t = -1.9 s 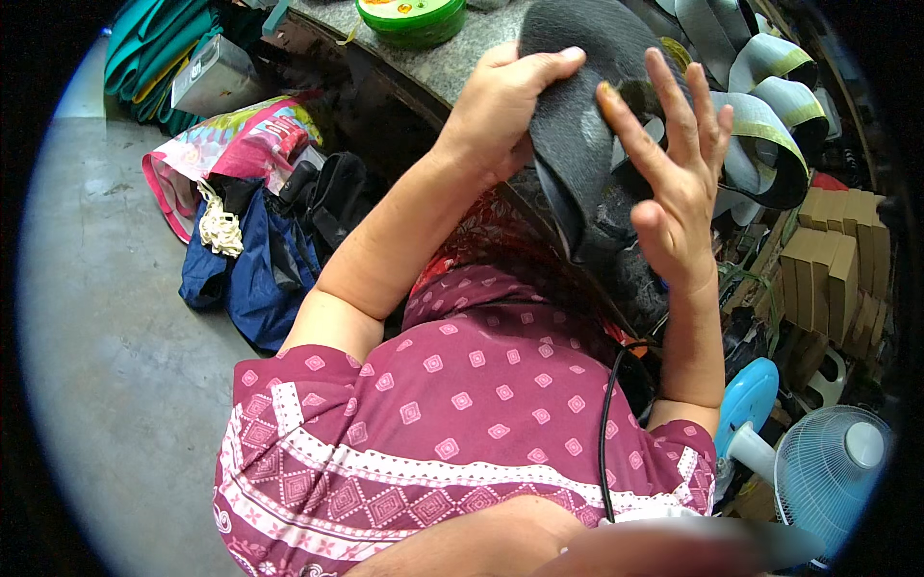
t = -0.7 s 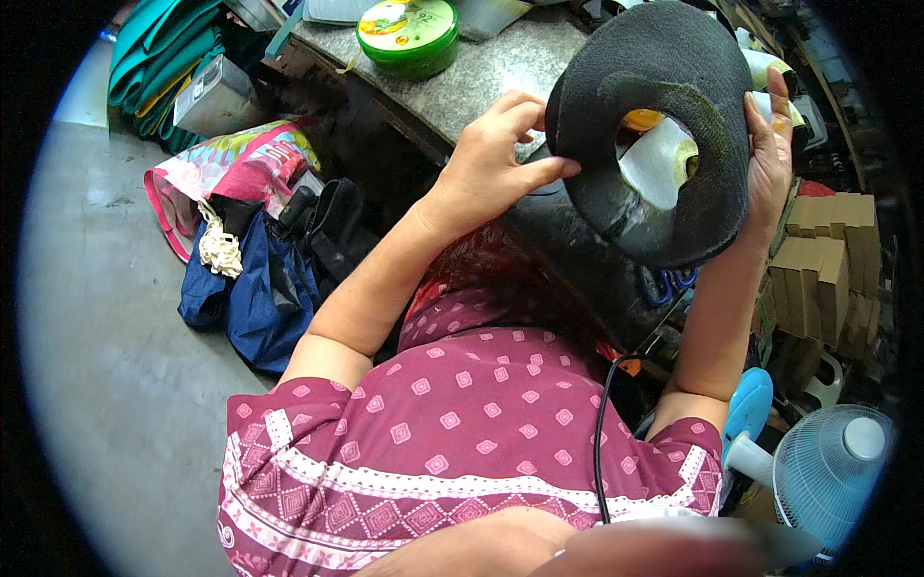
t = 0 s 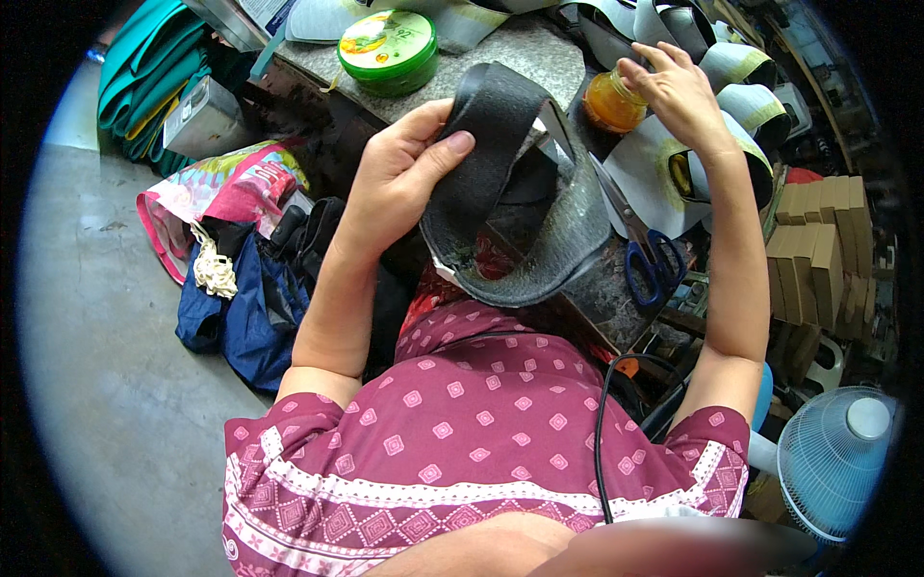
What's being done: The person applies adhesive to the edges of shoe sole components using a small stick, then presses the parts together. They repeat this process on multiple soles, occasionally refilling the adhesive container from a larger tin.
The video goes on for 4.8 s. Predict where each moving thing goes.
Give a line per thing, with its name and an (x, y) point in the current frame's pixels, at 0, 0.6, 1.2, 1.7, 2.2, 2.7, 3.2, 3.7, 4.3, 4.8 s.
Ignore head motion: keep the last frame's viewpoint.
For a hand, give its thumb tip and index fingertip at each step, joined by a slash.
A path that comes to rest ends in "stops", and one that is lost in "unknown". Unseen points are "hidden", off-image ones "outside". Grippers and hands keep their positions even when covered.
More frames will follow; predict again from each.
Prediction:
grey shoe upper with black lining: (517, 185) (536, 193) (555, 205) (560, 212) (556, 222) (558, 211) (541, 203) (548, 196) (535, 206) (513, 173)
left hand: (468, 140)/(483, 107) (503, 140)/(525, 106) (528, 157)/(546, 113) (535, 152)/(557, 118) (542, 149)/(565, 116) (543, 138)/(566, 102) (531, 127)/(555, 93) (533, 129)/(552, 98) (535, 129)/(557, 98) (482, 170)/(527, 89)
right hand: (623, 77)/(630, 77) (785, 131)/(731, 77) (674, 176)/(592, 113) (667, 195)/(597, 123) (637, 249)/(580, 160) (620, 255)/(591, 153) (579, 244)/(582, 156) (625, 210)/(597, 130) (571, 236)/(553, 145) (747, 131)/(659, 96)

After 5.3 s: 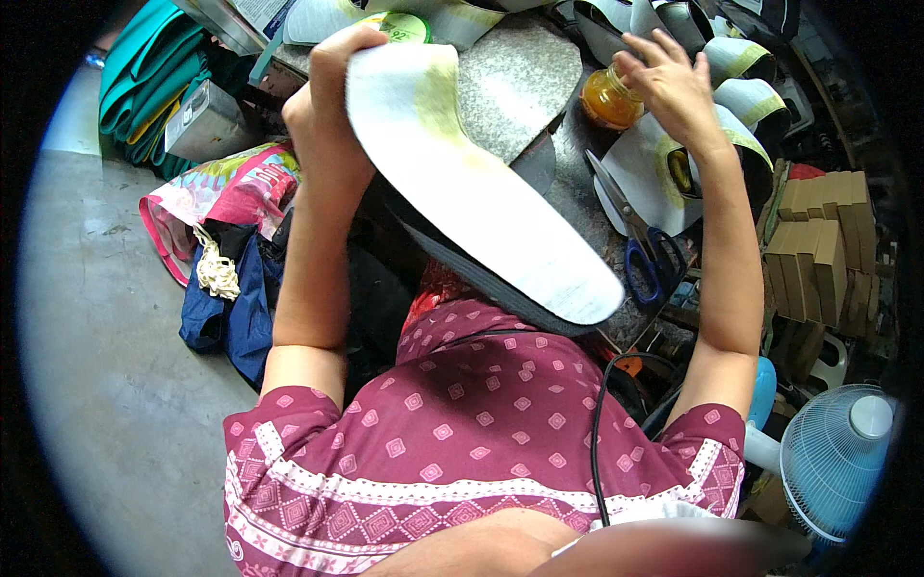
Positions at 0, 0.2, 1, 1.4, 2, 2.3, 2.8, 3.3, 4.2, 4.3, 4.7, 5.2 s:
grey shoe upper with black lining: (469, 188) (446, 92) (544, 119) (558, 126) (656, 163) (702, 266) (698, 193) (683, 196) stops
grey shoe upper with black lining: (440, 14) (440, 14) (440, 14) (440, 14) (440, 14) (440, 14) (440, 14) (440, 14) outside outside outside outside
left hand: (390, 68)/(373, 37) (410, 66)/(406, 41) (554, 119)/(559, 106) (562, 134)/(565, 106) (655, 163)/(690, 157) (722, 186)/(742, 178) (680, 110)/(706, 108) (551, 88)/(567, 75) outside outside outside outside
right hand: (624, 63)/(631, 69) (662, 77)/(657, 64) (675, 175)/(587, 151) (703, 219)/(620, 147) (721, 240)/(670, 192) (723, 267)/(688, 225) (721, 227)/(773, 214) (755, 233)/(814, 239) (670, 120)/(674, 68) (669, 115)/(669, 71) (620, 121)/(639, 95) (686, 98)/(711, 91)

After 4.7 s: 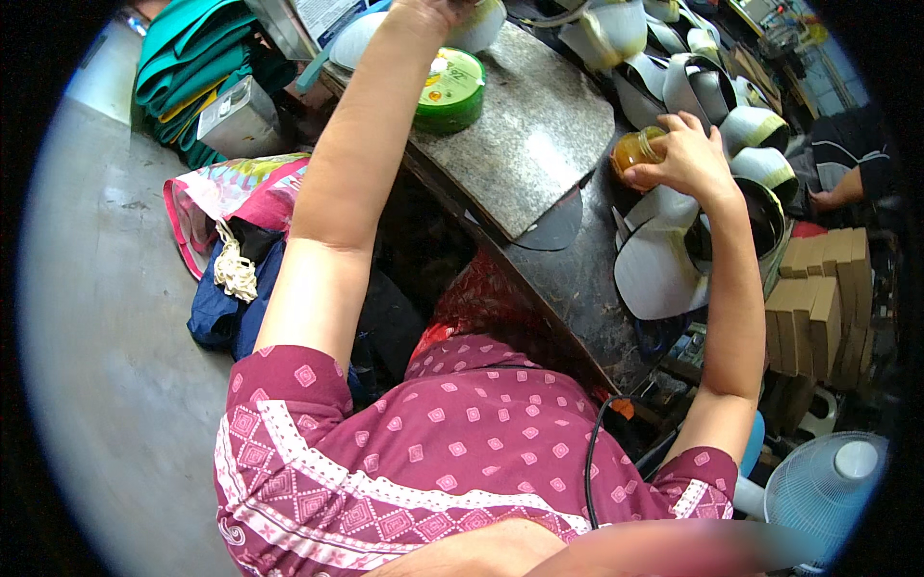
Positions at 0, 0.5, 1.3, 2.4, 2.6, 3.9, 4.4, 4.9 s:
grey shoe upper with black lining: (541, 17) (546, 26) (536, 197) (516, 194) (513, 194) (543, 212) (544, 225) (544, 207)
left hand: outside outside (494, 157)/(490, 123) (443, 161)/(441, 140) (442, 165)/(441, 145) (433, 219)/(361, 159) (614, 327)/(620, 275) (569, 213)/(559, 153)
right hand: (631, 178)/(652, 152) (699, 160)/(723, 154) (686, 172)/(719, 112) (739, 154)/(741, 95) (689, 173)/(661, 120) (677, 178)/(715, 103) (647, 197)/(694, 97) (681, 263)/(776, 195)

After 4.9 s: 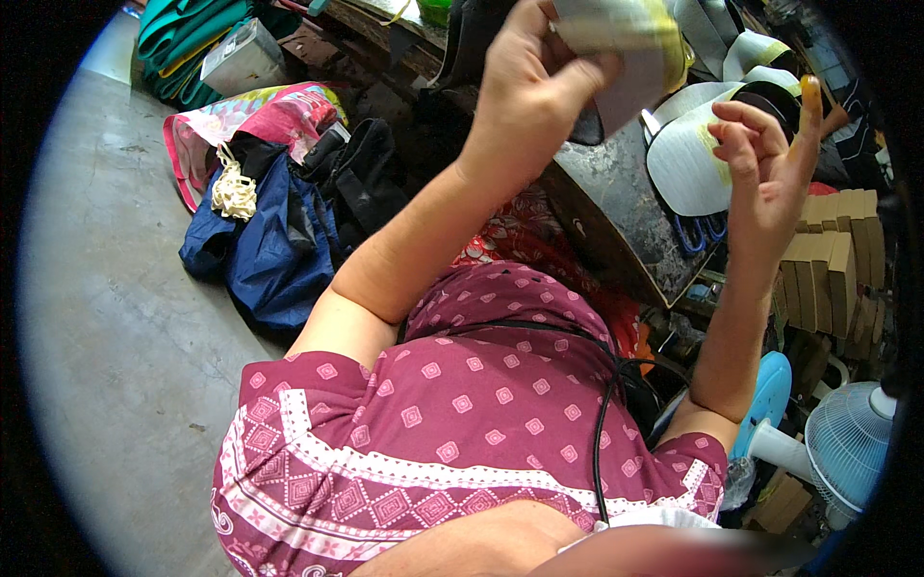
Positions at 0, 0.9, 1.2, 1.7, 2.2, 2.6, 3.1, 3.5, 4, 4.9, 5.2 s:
grey shoe upper with black lining: (592, 58) (607, 211) (548, 136) (498, 127) (503, 130) (522, 132) (512, 138) (506, 136) (525, 134) (551, 216) (590, 209)
left hand: (616, 66)/(602, 15) (593, 152)/(610, 141) (548, 156)/(562, 125) (540, 151)/(577, 97) (562, 151)/(593, 92) (569, 160)/(600, 102) (568, 140)/(594, 80) (565, 138)/(590, 84) (566, 145)/(597, 83) (583, 126)/(592, 55) (576, 109)/(617, 105)
right hand: (724, 127)/(797, 81) (663, 195)/(744, 108) (665, 170)/(651, 122) (615, 204)/(583, 163) (619, 226)/(581, 191) (636, 199)/(611, 161) (628, 223)/(592, 193) (626, 213)/(596, 181) (632, 186)/(593, 152) (623, 195)/(578, 163) (687, 141)/(710, 59)

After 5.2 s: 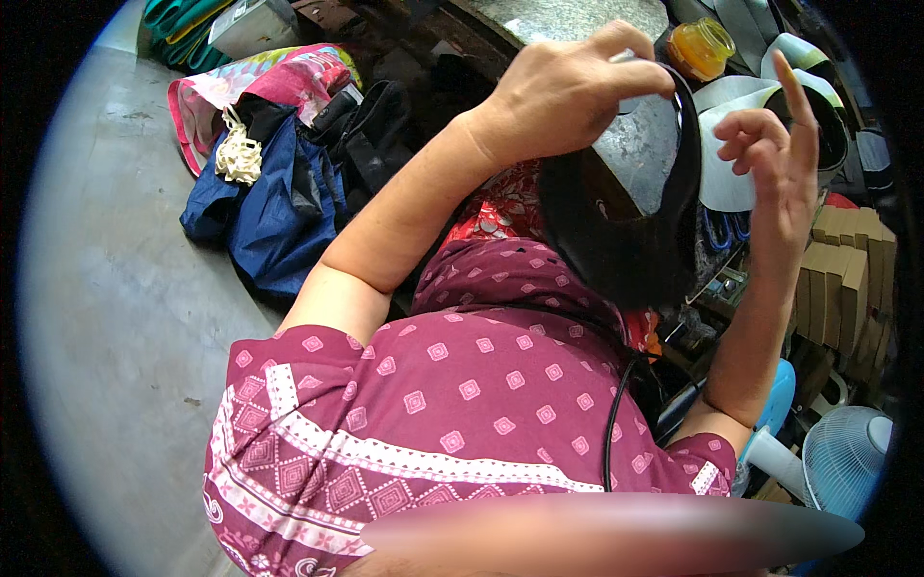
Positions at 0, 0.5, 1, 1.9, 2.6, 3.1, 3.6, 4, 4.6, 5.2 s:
grey shoe upper with black lining: (624, 195) (634, 158) (629, 157) (588, 161) (595, 164) (603, 164) (610, 168) stops
left hand: (617, 89)/(661, 90) (578, 104)/(571, 73) (588, 101)/(601, 86) (588, 75)/(568, 78) (606, 73)/(590, 83) (607, 70)/(601, 94) (616, 68)/(608, 95) (625, 82)/(613, 113) (622, 81)/(612, 110) (615, 79)/(607, 106)
right hand: (732, 138)/(763, 60) (721, 122)/(746, 43) (734, 14)/(732, 27) (808, 66)/(793, 31) (651, 162)/(643, 111) (646, 180)/(636, 129) (637, 214)/(618, 153) (676, 162)/(647, 125) (640, 187)/(633, 140) (713, 156)/(665, 123)

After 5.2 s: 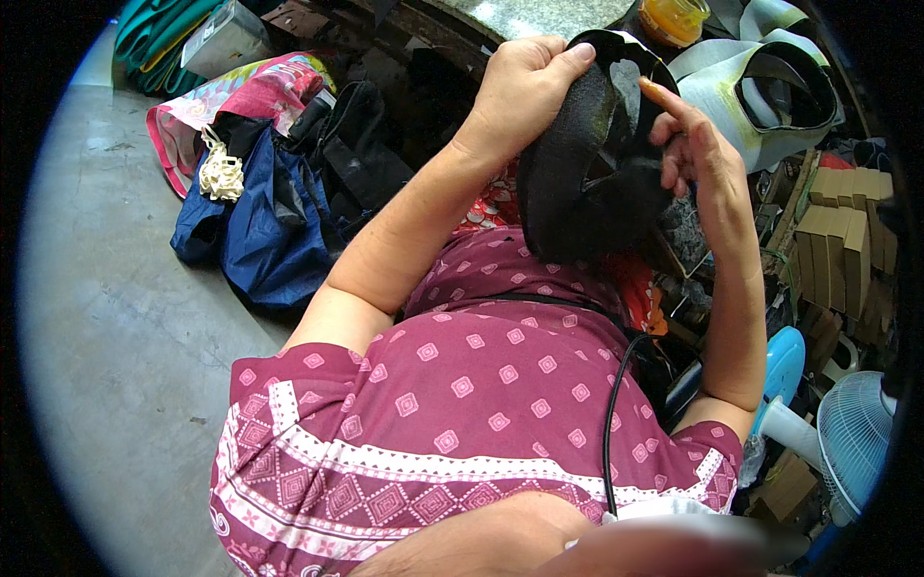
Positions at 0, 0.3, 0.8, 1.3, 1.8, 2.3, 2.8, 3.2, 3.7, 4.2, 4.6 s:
grey shoe upper with black lining: (598, 147) (598, 147) (594, 130) (615, 149) (559, 159) (559, 123) (598, 112) (601, 128) (594, 141) (589, 146) (587, 148)
left hand: (585, 50)/(582, 79) (602, 54)/(605, 85) (580, 26)/(582, 55) (615, 99)/(605, 75) (529, 87)/(539, 95) (503, 56)/(524, 58) (537, 44)/(562, 40) (537, 42)/(565, 34) (570, 52)/(596, 51) (578, 56)/(600, 52) (568, 48)/(594, 49)
right hand: (697, 121)/(644, 91) (663, 129)/(621, 88) (601, 174)/(597, 106) (720, 55)/outside outside outside outside outside/(702, 10) (663, 137)/(619, 55) (615, 177)/(608, 76) (672, 175)/(629, 62)

